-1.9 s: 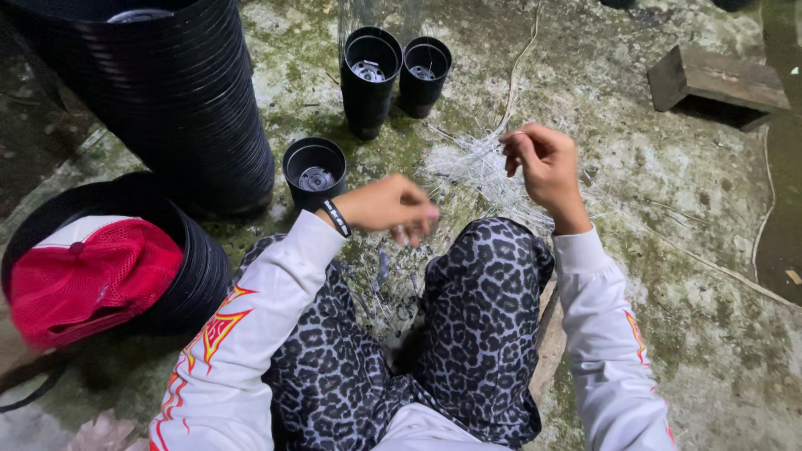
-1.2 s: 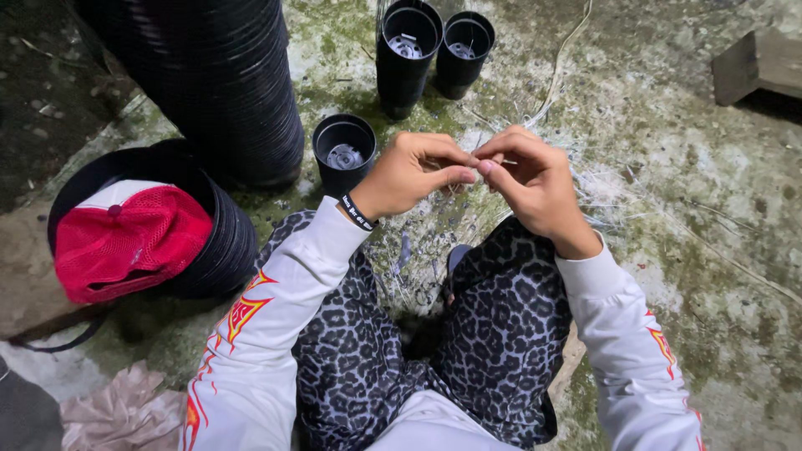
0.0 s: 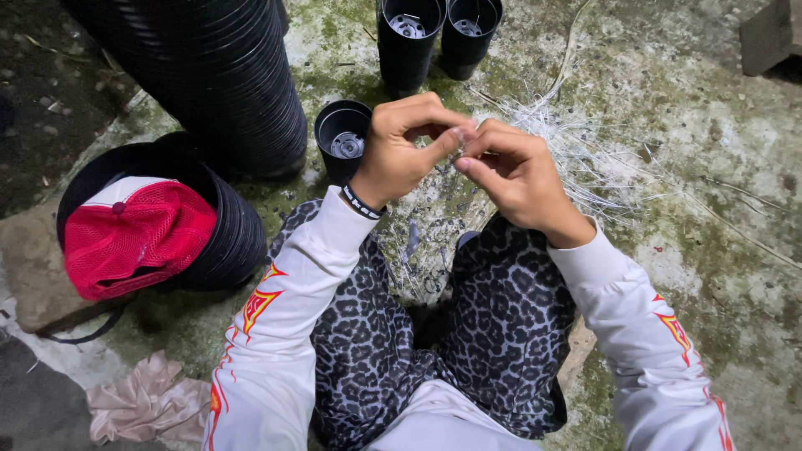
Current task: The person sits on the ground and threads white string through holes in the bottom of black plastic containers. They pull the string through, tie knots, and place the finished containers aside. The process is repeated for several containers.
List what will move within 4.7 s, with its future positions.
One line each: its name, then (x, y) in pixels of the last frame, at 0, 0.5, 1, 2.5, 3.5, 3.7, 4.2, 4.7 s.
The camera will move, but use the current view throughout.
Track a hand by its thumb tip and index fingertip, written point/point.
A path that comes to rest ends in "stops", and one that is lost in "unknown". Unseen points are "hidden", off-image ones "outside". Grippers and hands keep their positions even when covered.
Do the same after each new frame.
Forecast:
thin silver wire hanger: (464, 140) (464, 141) (457, 132) (494, 151) (525, 159) (525, 150) (524, 152) (485, 125)
left hand: (469, 133)/(470, 122) (467, 137)/(459, 133) (464, 119)/(460, 110) (475, 170)/(487, 167) (516, 168)/(515, 163) (518, 155)/(515, 152) (517, 155)/(513, 149) (488, 107)/(493, 98)
right hand: (461, 166)/(465, 167) (455, 162)/(465, 160) (450, 156)/(454, 152) (502, 149)/(505, 112) (541, 174)/(536, 164) (546, 163)/(531, 148) (535, 163)/(527, 153) (485, 153)/(489, 135)

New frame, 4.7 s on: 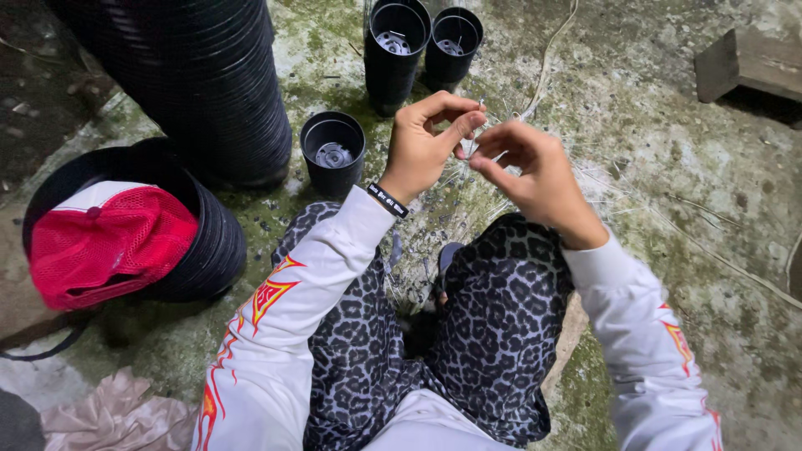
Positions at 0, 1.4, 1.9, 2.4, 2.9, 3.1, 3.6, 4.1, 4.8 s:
thin silver wire hanger: (475, 135) (486, 127) (481, 112) (469, 107) (471, 111) (471, 115) (461, 113) (465, 116) (624, 47)
left hand: (478, 118)/(482, 110) (477, 129)/(484, 114) (490, 140)/(489, 125) (470, 105)/(471, 88) (463, 108)/(471, 96) (469, 116)/(473, 105) (445, 100)/(481, 113) (453, 90)/(479, 109) (434, 141)/(445, 165)
right hand: (475, 163)/(478, 145) (495, 138)/(497, 131) (494, 114)/(495, 115) (473, 122)/(475, 118) (461, 132)/(466, 127) (462, 131)/(465, 125) (462, 141)/(460, 146) (462, 132)/(459, 134) (645, 35)/(629, 53)

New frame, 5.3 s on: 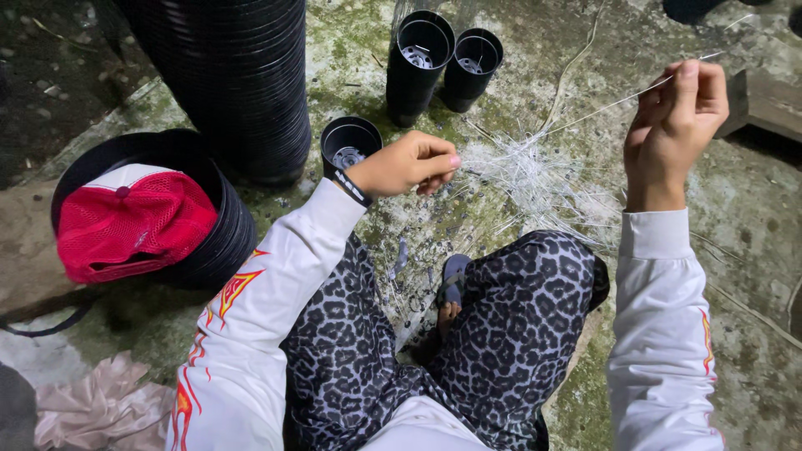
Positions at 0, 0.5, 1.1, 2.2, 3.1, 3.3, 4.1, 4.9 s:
thin silver wire hanger: (614, 104) (589, 98) (484, 107) (408, 83) (426, 91) (433, 93) (595, 61) (634, 47)
small black plastic pot: (351, 144) (351, 144) (351, 144) (351, 144) (351, 144) (351, 144) (336, 143) (441, 164)
left hand: (455, 163)/(439, 184) (450, 125)/(434, 135) (489, 110)/(501, 89) (379, 38)/(383, 32) (390, 40)/(393, 45) (393, 46)/(401, 44) (342, 168)/(342, 162) (407, 206)/(411, 205)
right hand: (695, 65)/(684, 78) (686, 73)/(672, 90) (482, 112)/(483, 108) (500, 170)/(489, 157) (510, 169)/(526, 173) (506, 186)/(511, 195) (565, 175)/(558, 178) (620, 173)/(616, 181)

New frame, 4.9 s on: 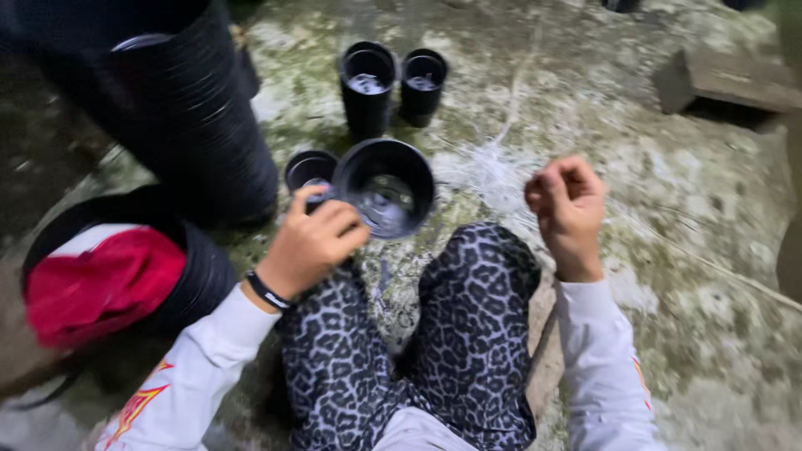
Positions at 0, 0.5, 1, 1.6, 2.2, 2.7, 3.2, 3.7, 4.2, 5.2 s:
thin silver wire hanger: (539, 55) (562, 41) (541, 62) (421, 52) (355, 112) (316, 119) (284, 121) (285, 124) (289, 125) hidden
small black plastic pot: (383, 189) (401, 242) (395, 246) (390, 249) (390, 249) (360, 257) (360, 257) (358, 258) (360, 258) (385, 251)
left hand: (356, 235)/(361, 233) (378, 288)/(381, 286) (361, 293)/(369, 284) (277, 180)/(293, 155) (284, 204)/(295, 202) (280, 213)/(289, 208) (281, 212)/(290, 207) (281, 212)/(290, 208) (280, 215)/(289, 210) (287, 236)/(295, 233)
right hand: (551, 172)/(550, 179) (531, 181)/(531, 190) (525, 185)/(525, 191) (497, 208)/(500, 215) (469, 223)/(467, 224) (430, 239)/(420, 233) (421, 241)/(411, 233) (421, 248)/(409, 236) (416, 242)/(404, 228) (414, 240)/(426, 199)

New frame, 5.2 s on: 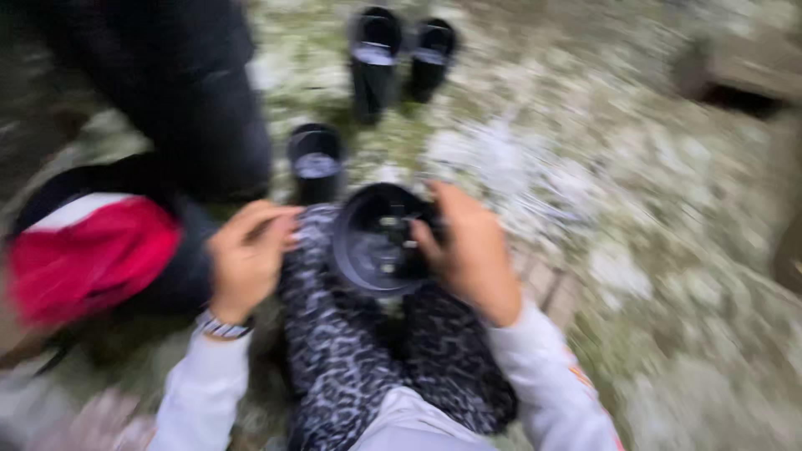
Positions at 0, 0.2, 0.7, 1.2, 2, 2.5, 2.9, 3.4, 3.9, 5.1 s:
thin silver wire hanger: hidden hidden hidden hidden hidden (369, 74) (362, 79) (339, 62) (351, 60) (363, 56)
small black plastic pot: (386, 238) (395, 224) (405, 162) (412, 161) (397, 221) (392, 221) (398, 221) (387, 224) stops
left hand: (283, 221)/(292, 217) (298, 194)/(304, 197) (354, 159)/(371, 155) (351, 161)/(363, 158) (298, 197)/(301, 195) (300, 217)/(307, 206) (308, 222)/(315, 207) (345, 224)/(347, 201) (362, 223)/(363, 197) (362, 227)/(361, 208)
right hand: (417, 226)/(431, 183) (435, 199)/(440, 181) (427, 187)/(431, 174) (424, 195)/(431, 169) (437, 190)/(446, 186) (431, 183)/(460, 158) (360, 257)/(348, 229) (426, 235)/(425, 223) (424, 237)/(426, 226) (415, 241)/(418, 229)

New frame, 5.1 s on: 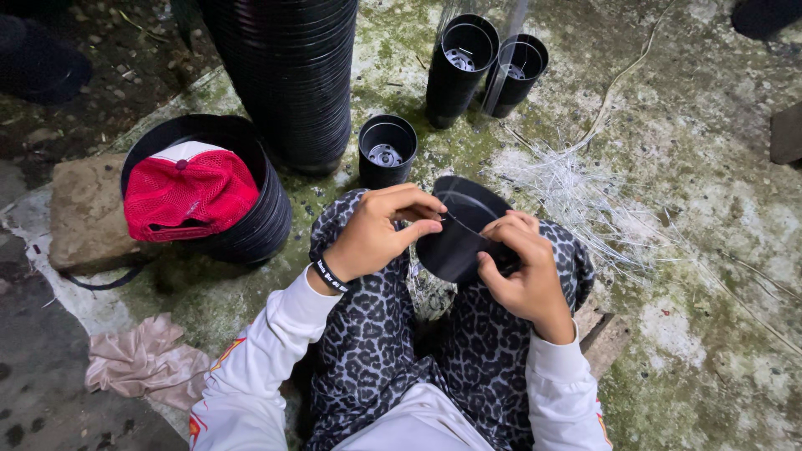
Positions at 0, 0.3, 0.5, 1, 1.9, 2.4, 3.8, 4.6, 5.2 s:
thin silver wire hanger: (491, 69) (471, 74) (441, 93) (342, 97) (447, 114) (450, 122) (447, 126) (454, 122) (440, 121)
small black plastic pot: (462, 231) (457, 236) (457, 237) (456, 239) (451, 237) (450, 237) (448, 239) (446, 237) (453, 236)
left hand: (438, 229)/(442, 210) (438, 237)/(439, 215) (434, 255)/(431, 232) (425, 268)/(424, 257) (429, 275)/(427, 259) (435, 275)/(424, 261) (424, 266)/(419, 257) (424, 260)/(427, 251) (431, 264)/(426, 258)
right hand: (482, 256)/(490, 245) (475, 265)/(481, 255) (473, 277)/(476, 267) (459, 288)/(469, 273) (489, 19)/(474, 34) (501, 23)/(485, 39) (441, 230)/(441, 241) (446, 214)/(444, 222) (455, 291)/(465, 277)

